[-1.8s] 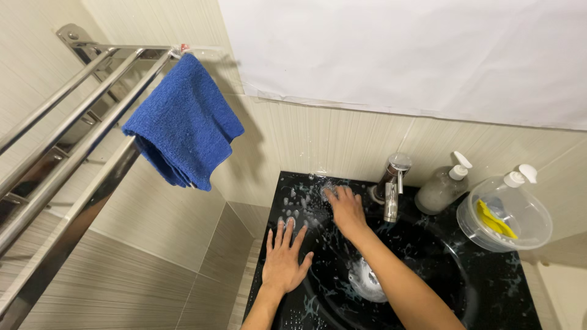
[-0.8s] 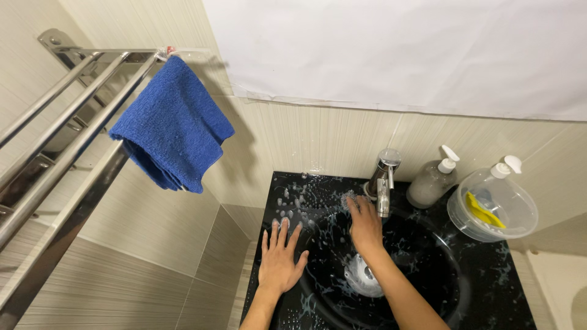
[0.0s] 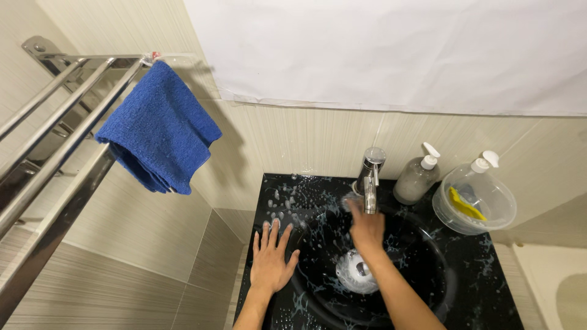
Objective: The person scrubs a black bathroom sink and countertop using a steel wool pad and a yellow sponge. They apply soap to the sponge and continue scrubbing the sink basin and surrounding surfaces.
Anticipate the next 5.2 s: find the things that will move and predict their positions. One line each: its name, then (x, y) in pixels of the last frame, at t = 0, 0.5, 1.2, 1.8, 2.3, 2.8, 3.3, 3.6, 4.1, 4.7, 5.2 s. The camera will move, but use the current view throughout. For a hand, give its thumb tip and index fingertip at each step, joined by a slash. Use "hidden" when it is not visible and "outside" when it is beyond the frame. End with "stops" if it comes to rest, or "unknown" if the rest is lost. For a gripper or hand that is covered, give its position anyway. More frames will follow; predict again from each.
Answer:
steel wool pad: (349, 202) (343, 200) (336, 198) (315, 194) (310, 203) (300, 211) (290, 215) (309, 192) (319, 185) (301, 183) (305, 181)
left hand: (297, 251)/(288, 224) (298, 250)/(289, 224) (298, 251)/(288, 226) (297, 254)/(288, 225) (297, 253)/(287, 227) (296, 253)/(286, 227) (291, 259)/(283, 234) stops
right hand: (358, 223)/(350, 201) (374, 220)/(369, 200) (341, 213)/(334, 193) (330, 211)/(312, 193) (323, 216)/(307, 202) (312, 221)/(295, 210) (308, 226)/(287, 215) (322, 201)/(305, 189) (331, 197)/(316, 183) (310, 191)/(304, 178) (313, 191)/(309, 177)

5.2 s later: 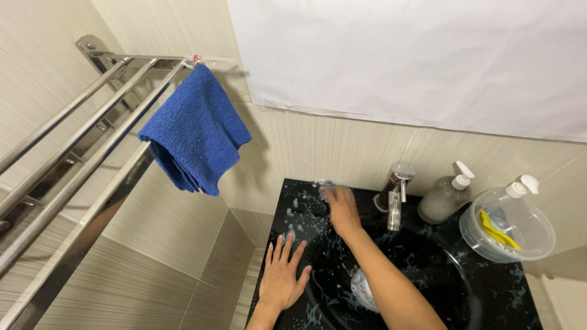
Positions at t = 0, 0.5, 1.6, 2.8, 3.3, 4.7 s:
steel wool pad: (327, 191) (330, 191) (352, 190) (327, 193) (334, 191) (319, 188)
right hand: (334, 202)/(330, 187) (335, 198)/(336, 186) (353, 200)/(350, 185) (340, 208)/(323, 190) (343, 206)/(329, 188) (324, 203)/(321, 180)

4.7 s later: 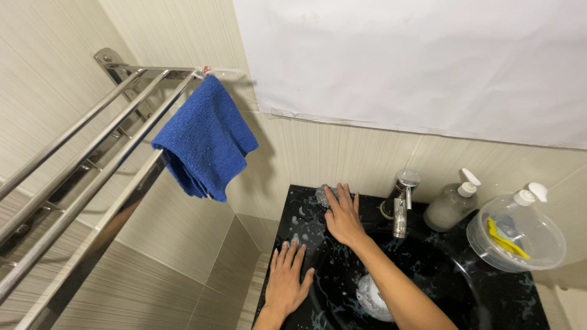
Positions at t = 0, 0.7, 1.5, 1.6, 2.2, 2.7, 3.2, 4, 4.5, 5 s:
steel wool pad: (325, 195) (323, 203) (305, 198) (306, 197) (340, 199) (317, 196) (312, 195) (321, 210) (312, 200) (317, 210)
left hand: (312, 270)/(302, 245) (335, 217)/(331, 205) (316, 208)/(314, 197) (319, 209)/(317, 196) (350, 209)/(348, 197) (329, 207)/(327, 195) (321, 204)/(320, 192) (323, 222)/(324, 211) (319, 212)/(316, 199) (323, 222)/(319, 205)
right hand: (329, 211)/(327, 187) (400, 257)/(402, 233) (390, 262)/(399, 229) (389, 262)/(399, 228) (391, 263)/(399, 228) (390, 264)/(397, 229) (392, 264)/(399, 230) (390, 266)/(398, 226) (391, 268)/(397, 226) (413, 222)/(422, 215)

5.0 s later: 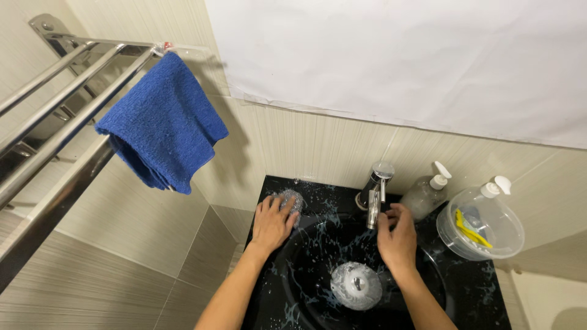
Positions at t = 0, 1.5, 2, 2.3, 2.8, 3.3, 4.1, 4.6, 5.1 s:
steel wool pad: (290, 203) (309, 193) (315, 194) (281, 188) (328, 199) (302, 195) (281, 226) (267, 254) (272, 213)
left hand: (296, 215)/(293, 198) (316, 202)/(310, 190) (323, 203)/(319, 190) (289, 194)/(284, 183) (336, 209)/(332, 195) (312, 205)/(307, 191) (288, 240)/(283, 224) (274, 265)/(270, 248) (279, 222)/(274, 208)
right hand: (384, 216)/(393, 209) (363, 209)/(378, 201) (362, 208)/(375, 204) (363, 208)/(376, 202) (363, 207)/(377, 199) (363, 207)/(376, 200) (372, 263)/(379, 250) (365, 307)/(369, 295) (367, 309)/(371, 300)

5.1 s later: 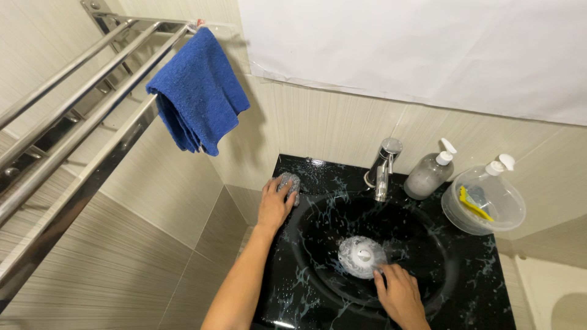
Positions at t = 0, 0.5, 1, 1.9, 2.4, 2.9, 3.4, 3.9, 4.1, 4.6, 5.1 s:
steel wool pad: (288, 184) (286, 209) (282, 239) (301, 214) (290, 249) (291, 220) (275, 226) (261, 273) (268, 245) (280, 253) (301, 205)
left hand: (295, 193)/(290, 180) (293, 220)/(289, 206) (292, 252)/(285, 235) (310, 230)/(305, 210) (303, 261)/(292, 244) (300, 231)/(292, 216) (284, 236)/(276, 222) (270, 288)/(263, 268) (275, 257)/(270, 240) (289, 268)/(282, 250) (307, 220)/(303, 205)

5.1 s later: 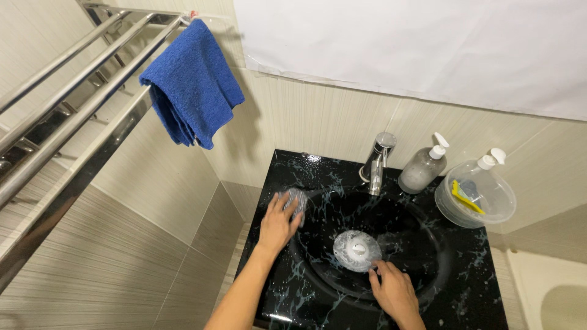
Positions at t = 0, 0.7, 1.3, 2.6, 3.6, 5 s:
steel wool pad: (294, 201) (283, 195) (274, 223) (271, 216) (287, 192) (301, 188)
left hand: (300, 216)/(296, 201) (289, 203)/(283, 191) (280, 233)/(276, 219) (277, 226)/(273, 213) (293, 201)/(289, 189) (307, 199)/(302, 186)

